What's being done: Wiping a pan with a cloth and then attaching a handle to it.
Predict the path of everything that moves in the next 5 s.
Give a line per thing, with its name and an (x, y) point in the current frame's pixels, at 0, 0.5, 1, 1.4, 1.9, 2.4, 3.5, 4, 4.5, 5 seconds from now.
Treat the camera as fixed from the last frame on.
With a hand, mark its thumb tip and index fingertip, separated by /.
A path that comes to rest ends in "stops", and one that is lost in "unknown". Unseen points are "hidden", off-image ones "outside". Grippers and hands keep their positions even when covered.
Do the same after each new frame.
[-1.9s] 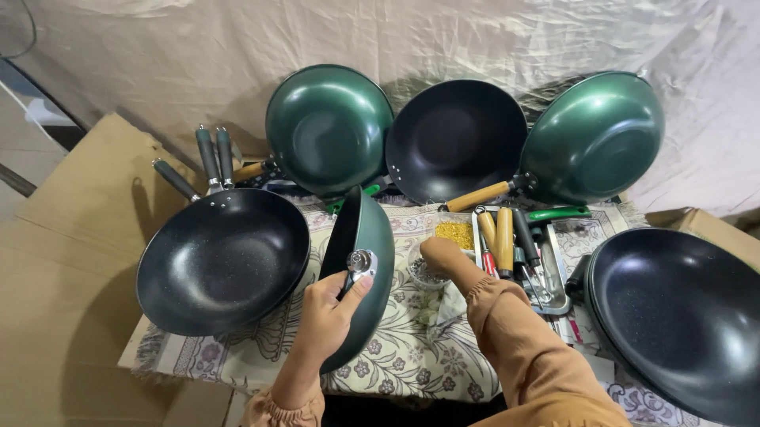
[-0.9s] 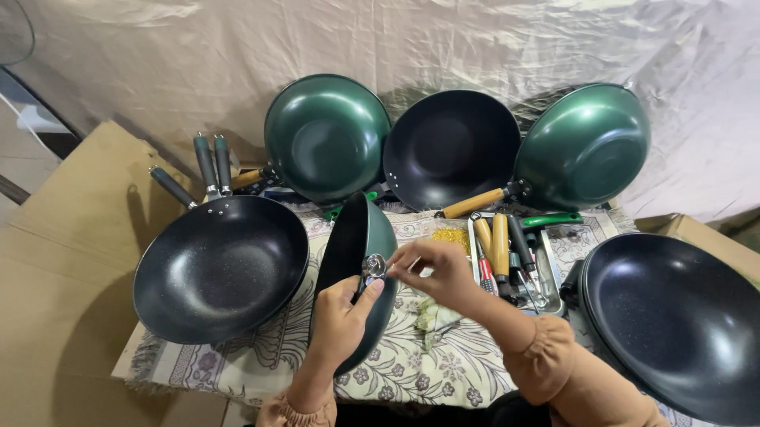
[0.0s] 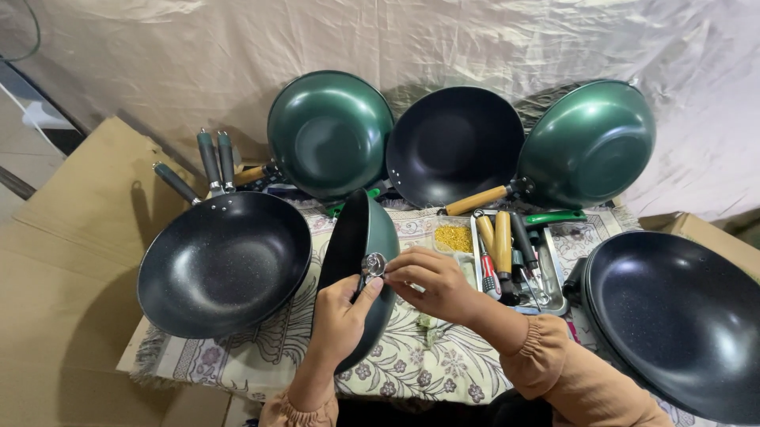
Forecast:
left hand: (378, 283)/(381, 288) (380, 285)/(378, 298) (379, 285)/(381, 291) (379, 287)/(381, 296) (379, 287)/(381, 295) (381, 288)/(380, 302) (380, 282)/(384, 288) (381, 292)/(379, 289) (390, 293)/(381, 284) (392, 295)/(385, 288)

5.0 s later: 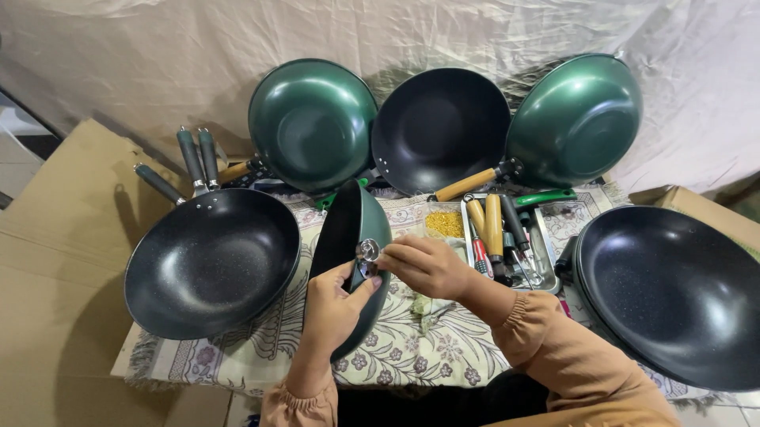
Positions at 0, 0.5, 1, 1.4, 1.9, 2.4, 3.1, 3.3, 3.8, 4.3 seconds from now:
chrome handle bracket: (367, 251) (366, 250) (368, 250) (367, 248) (368, 246) (370, 247) (381, 251) (386, 255) (387, 266) (381, 275)
left hand: (381, 281)/(374, 274) (378, 278)/(374, 269) (380, 276)/(376, 268) (374, 272)/(369, 260) (374, 273)/(374, 260) (378, 275)/(376, 262) (383, 277)/(384, 260) (387, 280)/(388, 265) (387, 282)/(387, 276) (380, 290)/(379, 276)
right hand: (382, 259)/(380, 262) (377, 257)/(376, 251) (382, 258)/(382, 257) (373, 259)/(375, 254) (376, 265)/(378, 258) (385, 262)/(383, 258) (405, 235)/(409, 239) (431, 236)/(429, 234) (417, 248)/(419, 252) (423, 249)/(422, 253)

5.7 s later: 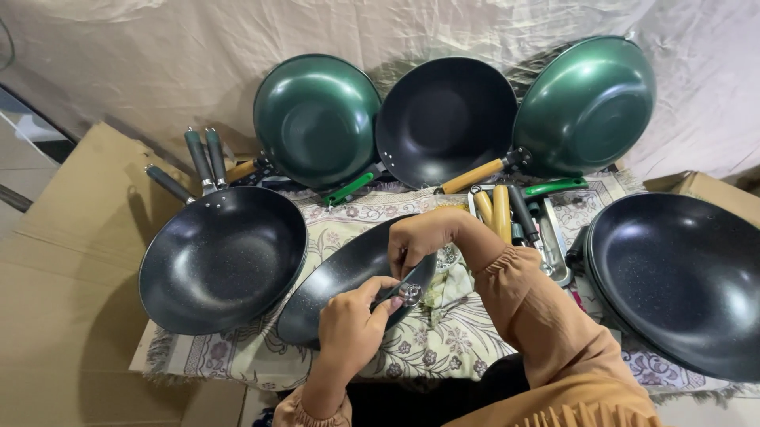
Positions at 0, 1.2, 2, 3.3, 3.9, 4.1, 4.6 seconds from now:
green wok without handle: (354, 281) (352, 281) (352, 283) (347, 278) (348, 278) (347, 277) (342, 269)
chrome handle bracket: (408, 293) (408, 294) (405, 293) (390, 287) (388, 289) (388, 290) (360, 279)
left hand: (393, 302)/(395, 288) (393, 303)/(392, 288) (389, 300)/(387, 289) (383, 299)/(371, 282) (384, 301)/(379, 284) (382, 302)/(378, 282) (361, 287)/(357, 264)
right hand: (410, 277)/(399, 281) (406, 275)/(397, 280) (401, 276)/(397, 279) (403, 275)/(390, 271) (395, 276)/(391, 273) (394, 275)/(388, 274) (412, 208)/(410, 196)

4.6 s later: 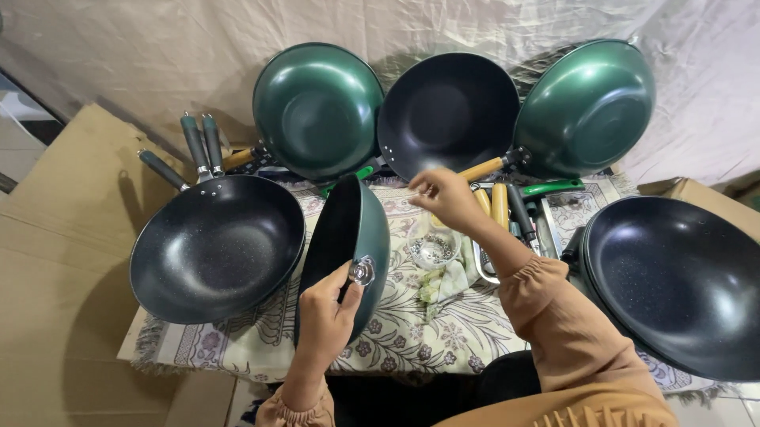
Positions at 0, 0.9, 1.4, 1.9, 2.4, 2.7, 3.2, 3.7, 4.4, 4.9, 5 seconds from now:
small metal fastener: hidden hidden hidden hidden hidden (379, 245) (375, 256) stops
left hand: (364, 280)/(360, 257) (365, 284)/(363, 261) (364, 287)/(363, 262) (364, 285)/(362, 260) (364, 284)/(363, 262) (367, 281)/(364, 260) (369, 281)/(367, 259) (370, 283)/(369, 262) (372, 285)/(372, 263) stops
right hand: (414, 203)/(413, 191) (432, 248)/(433, 252) (437, 247)/(438, 249) (439, 253)/(438, 252) (415, 219)/(425, 220) (381, 254)/(390, 251) (382, 271)/(385, 268) (382, 275)/(383, 269) (382, 272)/(369, 250) (384, 274)/(370, 243) (383, 273)/(370, 241)

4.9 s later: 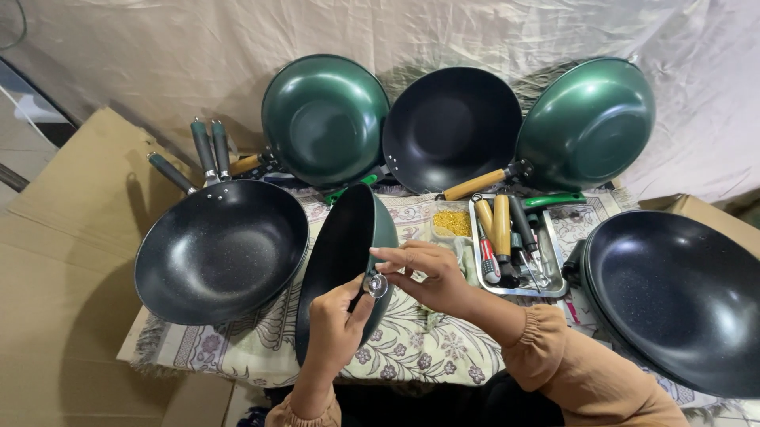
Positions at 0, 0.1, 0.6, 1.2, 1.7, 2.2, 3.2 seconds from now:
right hand: (386, 281)/(374, 251) (386, 281)/(373, 248) (385, 277)/(372, 251) (384, 277)/(385, 275) stops

